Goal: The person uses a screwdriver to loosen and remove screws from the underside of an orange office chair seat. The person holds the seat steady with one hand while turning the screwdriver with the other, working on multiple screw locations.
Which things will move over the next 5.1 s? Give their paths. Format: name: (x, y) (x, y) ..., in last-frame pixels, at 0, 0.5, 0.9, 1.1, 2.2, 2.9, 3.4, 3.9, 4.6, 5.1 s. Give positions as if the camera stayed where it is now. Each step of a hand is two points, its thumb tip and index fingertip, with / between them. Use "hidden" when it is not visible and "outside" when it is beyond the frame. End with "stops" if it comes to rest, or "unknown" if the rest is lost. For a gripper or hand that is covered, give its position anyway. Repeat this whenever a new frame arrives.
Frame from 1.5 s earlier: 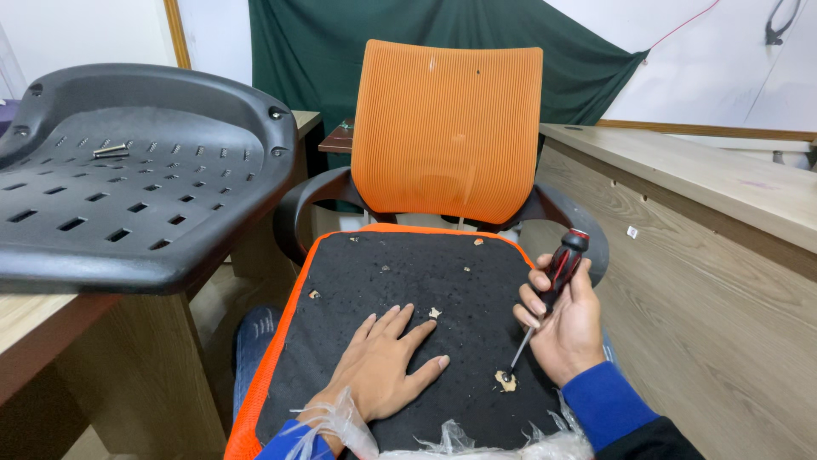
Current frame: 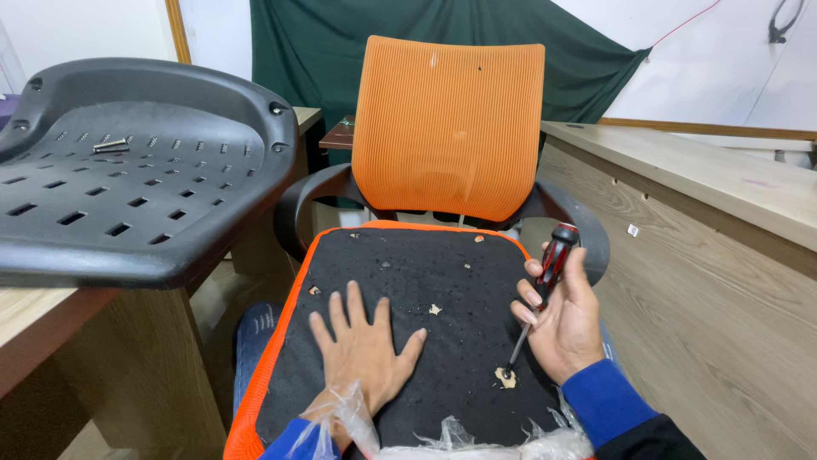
left hand: (421, 336)/(379, 302) (377, 325)/(329, 293) (374, 329)/(326, 298) (374, 327)/(323, 296) (430, 382)/(404, 322) (432, 389)/(411, 328) (432, 388)/(409, 327) (432, 387)/(409, 328) (429, 384)/(410, 329) (411, 362)/(412, 330)
right hand: (584, 251)/(543, 252) (585, 252)/(540, 253) (588, 250)/(537, 254) (589, 250)/(541, 255) (590, 248)/(541, 253) (587, 250)/(542, 254) (593, 251)/(547, 254) (593, 247)/(547, 253) (602, 252)/(552, 257) (593, 251)/(549, 254)

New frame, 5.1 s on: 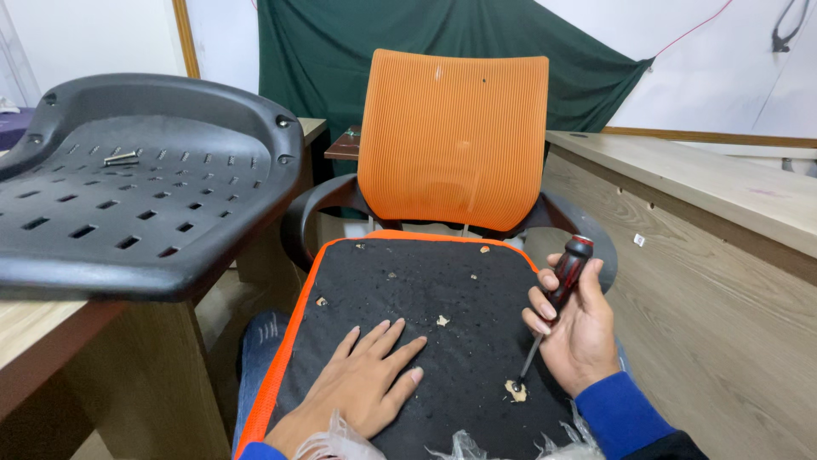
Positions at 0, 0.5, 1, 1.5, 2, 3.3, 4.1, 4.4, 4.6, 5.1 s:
left hand: (417, 377)/(417, 343) (409, 372)/(416, 341) (410, 372)/(417, 340) (411, 373)/(417, 342) (414, 374)/(417, 342) (400, 355)/(387, 318) stops

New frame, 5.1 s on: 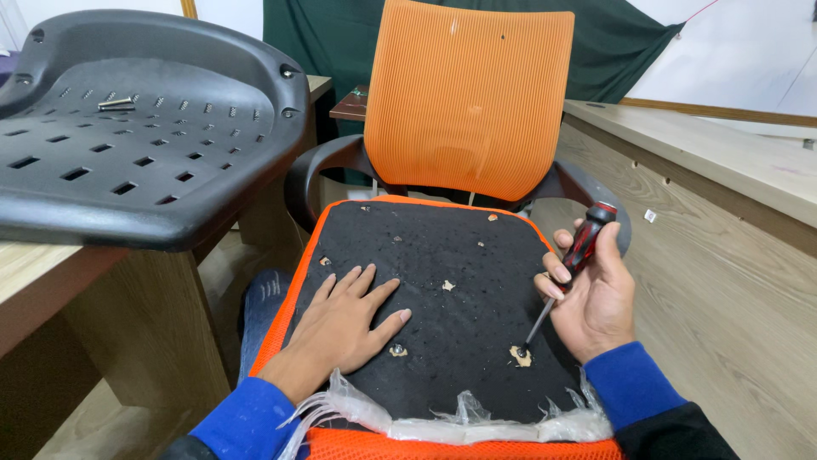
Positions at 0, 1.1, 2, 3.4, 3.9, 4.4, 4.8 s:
red and black screwdriver: (576, 256) (573, 254) (576, 254) (448, 228) (433, 244) stops
left hand: (403, 316)/(391, 281) (402, 315)/(390, 280) (402, 316)/(390, 281) (385, 366)/(397, 328) (389, 354)/(394, 334) (387, 350)/(396, 336) (385, 341)/(399, 314)
right hand: (627, 231)/(578, 230) (620, 224)/(570, 230) (624, 230)/(575, 233) (490, 193)/(444, 182) (471, 208)/(424, 201) (472, 212)/(423, 204) (471, 210)/(418, 227)

